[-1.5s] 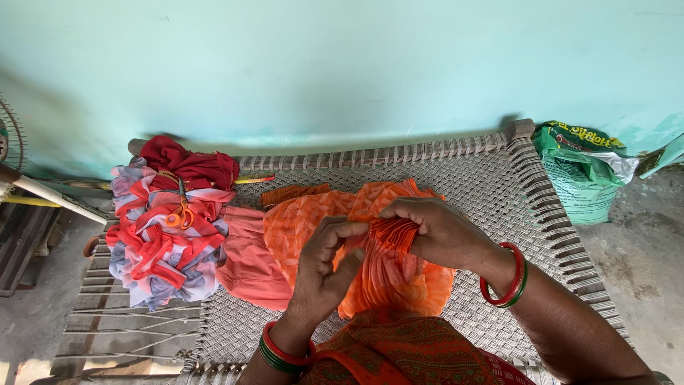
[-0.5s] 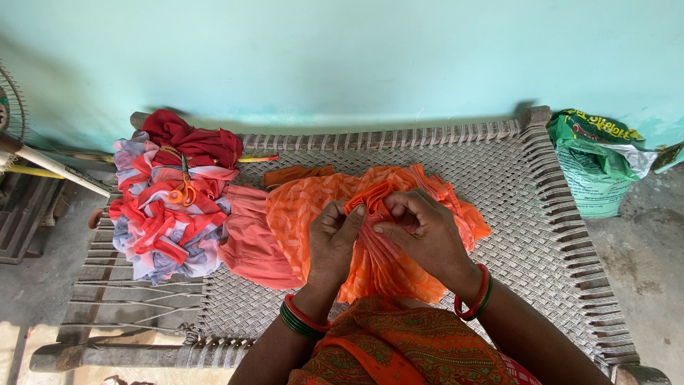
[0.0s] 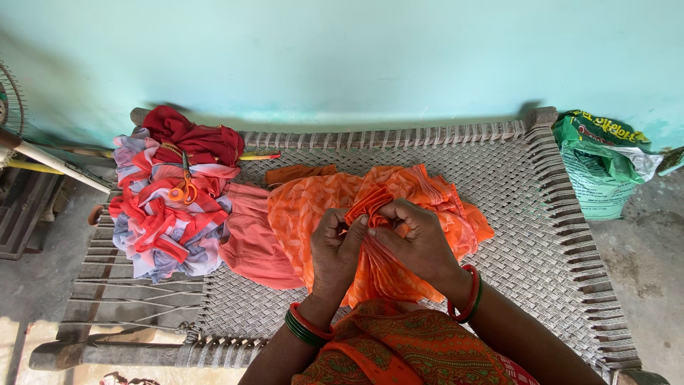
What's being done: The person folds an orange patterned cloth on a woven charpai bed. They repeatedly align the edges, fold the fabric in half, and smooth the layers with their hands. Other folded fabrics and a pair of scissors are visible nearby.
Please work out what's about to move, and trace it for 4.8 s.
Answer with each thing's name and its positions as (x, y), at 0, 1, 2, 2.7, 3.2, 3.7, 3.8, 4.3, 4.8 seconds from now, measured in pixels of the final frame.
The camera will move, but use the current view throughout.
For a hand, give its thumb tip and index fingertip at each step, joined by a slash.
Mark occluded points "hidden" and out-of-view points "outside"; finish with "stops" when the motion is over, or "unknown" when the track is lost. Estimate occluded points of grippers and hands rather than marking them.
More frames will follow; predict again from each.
orange patterned cloth: (374, 237) (359, 229) (361, 213) (362, 213) (358, 211) (360, 219) (360, 221) (364, 220) (364, 214)
left hand: (364, 218)/(355, 227) (295, 174)/(291, 190) (362, 252)/(363, 249) (352, 266)/(359, 262) (333, 229)/(341, 231) (346, 227)/(348, 230) (341, 236)/(347, 237) (329, 247)/(333, 245) (325, 244)/(328, 238)
right hand: (373, 233)/(375, 220) (374, 158)/(377, 160) (372, 252)/(372, 251) (372, 275)/(373, 270) (375, 295)/(376, 287) (395, 308)/(398, 299) (396, 314)/(398, 304) (406, 324)/(409, 310) (427, 314)/(428, 301)

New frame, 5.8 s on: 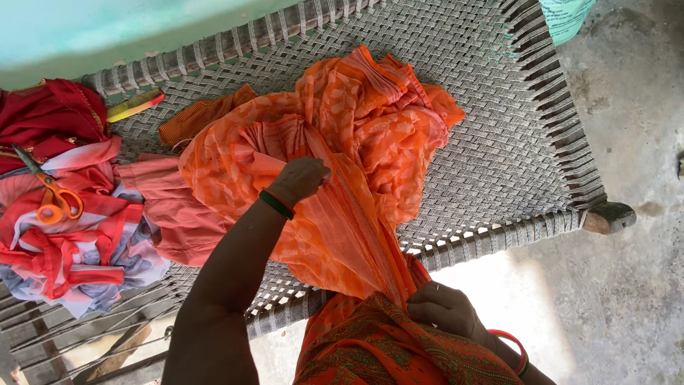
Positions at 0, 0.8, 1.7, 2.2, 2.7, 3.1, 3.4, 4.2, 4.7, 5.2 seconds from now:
orange patterned cloth: (337, 171) (352, 167) (363, 167) (348, 167) (346, 244) (291, 291) (283, 316) (252, 270) (281, 267) (280, 303)
left hand: (319, 182)/(320, 182) (332, 193)/(339, 189) (341, 199)/(340, 197) (326, 178)/(321, 176) (226, 193)/(217, 192) unknown
right hand: (410, 326)/(409, 311) (414, 323)/(414, 309) (425, 331)/(421, 315) (453, 312)/(453, 297) (571, 179)/(589, 168) unknown

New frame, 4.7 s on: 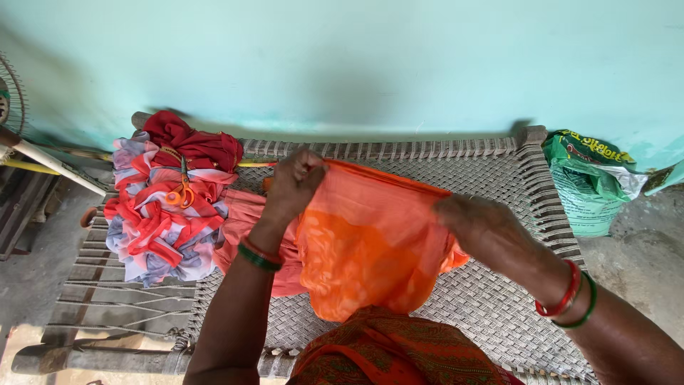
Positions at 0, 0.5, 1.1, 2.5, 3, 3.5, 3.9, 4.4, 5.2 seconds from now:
orange patterned cloth: (369, 235) (370, 240) (386, 252) (386, 231) (390, 231) (395, 233) (397, 231) (405, 230) (402, 228)
left hand: (325, 165)/(326, 166) (368, 209)/(361, 205) (404, 215)/(388, 211) (349, 213)/(350, 215) (372, 230)/(370, 224) (346, 220)/(343, 221) (349, 220)/(350, 220) (387, 247)/(375, 218) (377, 286)/(367, 275)
right hand: (442, 221)/(437, 221) (413, 289)/(404, 296) (430, 196)/(419, 190) (518, 180)/(499, 171) (519, 182)/(501, 174) (537, 175)/(524, 170) (536, 174)/(524, 169) (533, 181)/(515, 171) (552, 174)/(538, 171)

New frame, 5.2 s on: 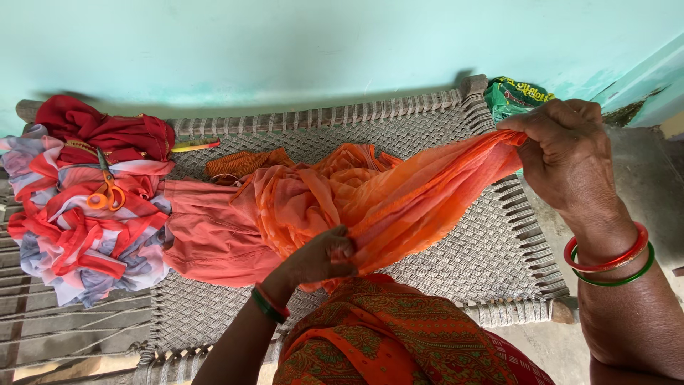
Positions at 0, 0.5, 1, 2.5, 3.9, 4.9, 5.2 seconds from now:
orange patterned cloth: (374, 209) (385, 207) (384, 208) (385, 213) (383, 200) (392, 203) (390, 199)
left hand: (355, 272)/(343, 263) (363, 280)/(376, 242) (339, 250)/(334, 245) (333, 231)/(336, 207) (364, 238)/(371, 225) (344, 212)/(348, 208) (371, 211)/(355, 177)
right hand: (522, 132)/(508, 131) (513, 136)/(490, 125) (516, 127)/(501, 120) (544, 100)/(533, 100) (569, 99)/(542, 93) (553, 97)/(541, 92) (557, 103)/(546, 100)

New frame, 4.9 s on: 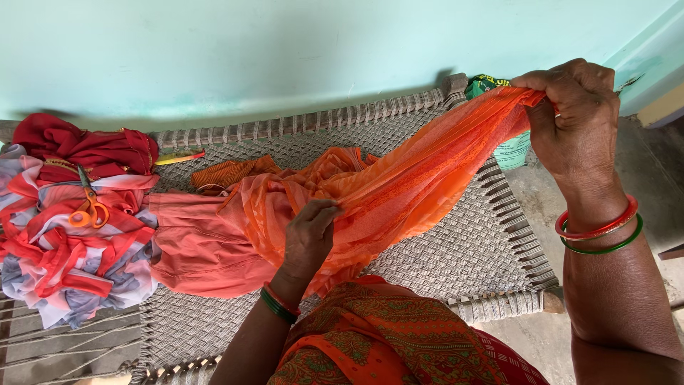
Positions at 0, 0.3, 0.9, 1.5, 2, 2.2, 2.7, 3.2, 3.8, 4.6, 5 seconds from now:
left hand: (333, 215)/(336, 211) (360, 213)/(342, 179) (342, 199)/(341, 194) (319, 199)/(317, 194) (353, 200)/(361, 195) (360, 213)/(364, 206) (368, 228)/(361, 217) (293, 206)/(291, 206) (298, 207)/(299, 202) (368, 229)/(362, 223) (317, 237)/(316, 240)
right hand: (531, 92)/(519, 87) (535, 98)/(524, 95) (553, 105)/(540, 101) (550, 106)/(535, 102) (548, 110)/(531, 108) (557, 109)/(542, 103) (569, 110)/(550, 103) (522, 119)/(511, 115) (504, 110)/(492, 106) (502, 106)/(483, 102) (516, 96)/(502, 94)

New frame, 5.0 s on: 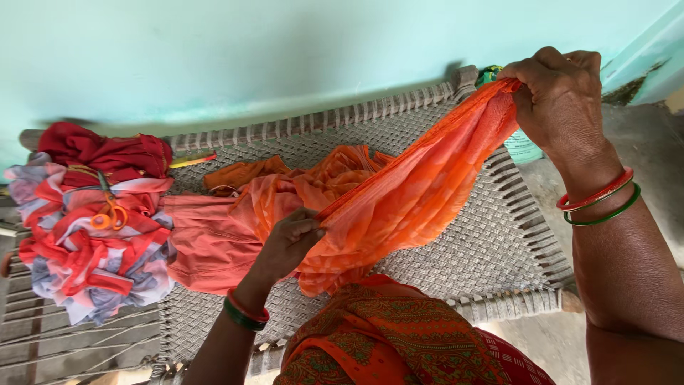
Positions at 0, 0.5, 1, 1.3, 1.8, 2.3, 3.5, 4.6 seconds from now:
orange patterned cloth: (379, 209) (365, 216) (361, 217) (357, 216) (336, 219) (326, 215) (344, 236) (344, 229)
left hand: (323, 233)/(322, 235) (293, 258)/(281, 253) (272, 230)/(265, 229) (256, 215)/(254, 219) (207, 171)/(200, 173) (295, 101)/(296, 101) (340, 192)/(339, 190) (351, 205)/(351, 203)
right hand: (522, 84)/(508, 82) (487, 95)/(478, 90) (486, 105)/(478, 98) (484, 116)/(475, 109) (452, 157)/(444, 151) (350, 313)/(353, 316) (386, 182)/(370, 177) (418, 144)/(408, 140)

